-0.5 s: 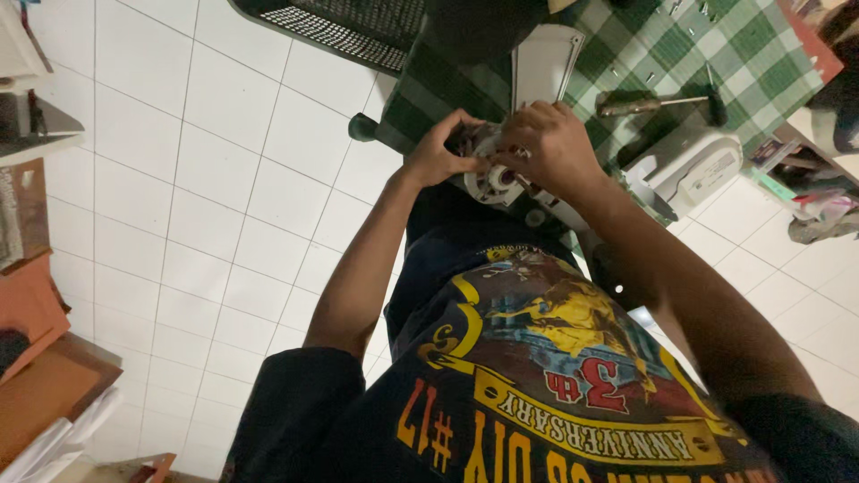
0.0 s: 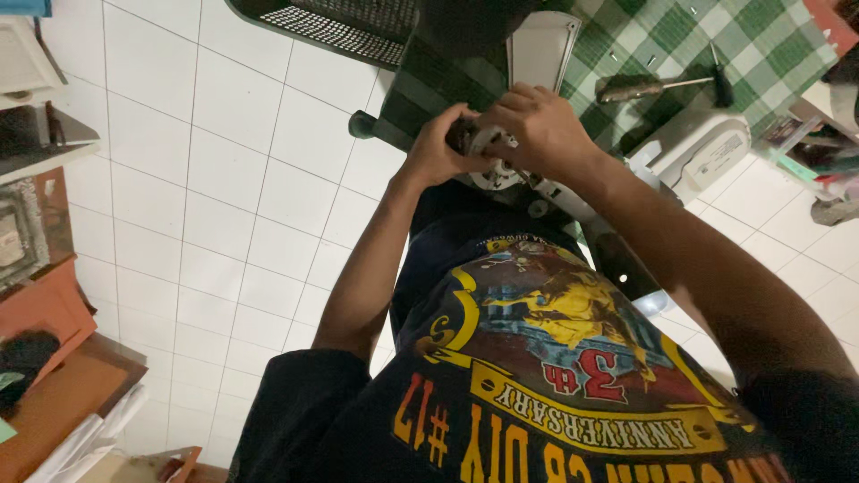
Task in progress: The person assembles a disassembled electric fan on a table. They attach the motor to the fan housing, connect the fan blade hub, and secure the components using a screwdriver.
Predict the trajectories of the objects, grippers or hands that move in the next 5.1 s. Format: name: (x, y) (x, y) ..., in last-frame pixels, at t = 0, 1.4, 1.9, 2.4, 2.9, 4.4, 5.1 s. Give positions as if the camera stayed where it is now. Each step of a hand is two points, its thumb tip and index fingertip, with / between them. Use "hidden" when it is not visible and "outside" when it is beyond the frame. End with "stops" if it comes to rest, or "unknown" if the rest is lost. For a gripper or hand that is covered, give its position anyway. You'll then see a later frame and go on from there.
screwdriver with dark brown handle: (647, 87) (588, 130) (545, 164) (572, 154) (549, 170) (519, 132) (519, 132)
round silver fan motor: (491, 154) (500, 142) (500, 142) (501, 144) (500, 144) (486, 118) (486, 123)
left hand: (492, 163)/(480, 120) (482, 149)/(471, 109) (484, 152)/(471, 107) (483, 155)/(471, 111) (484, 154)/(473, 110) (467, 123)/(462, 89) (471, 131)/(468, 75)
right hand: (496, 149)/(485, 126) (589, 140)/(634, 110) (528, 176)/(556, 154) (544, 162)/(547, 147) (528, 182)/(529, 164) (519, 153)/(556, 134) (513, 152)/(551, 113)

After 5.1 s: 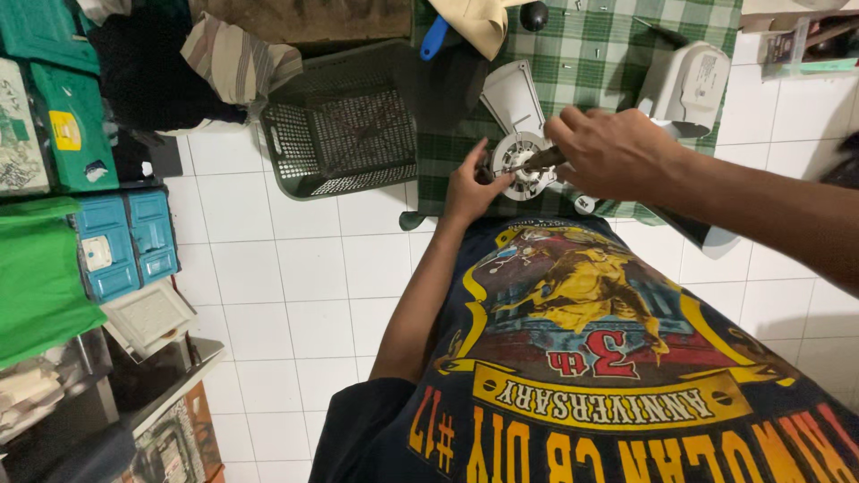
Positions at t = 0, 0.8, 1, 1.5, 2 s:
left hand: (511, 178)/(488, 139) (522, 198)/(512, 130) stops
right hand: (543, 176)/(562, 131) (549, 173)/(560, 140) (555, 175)/(565, 131) (544, 159)/(566, 139) (542, 165)/(545, 127)

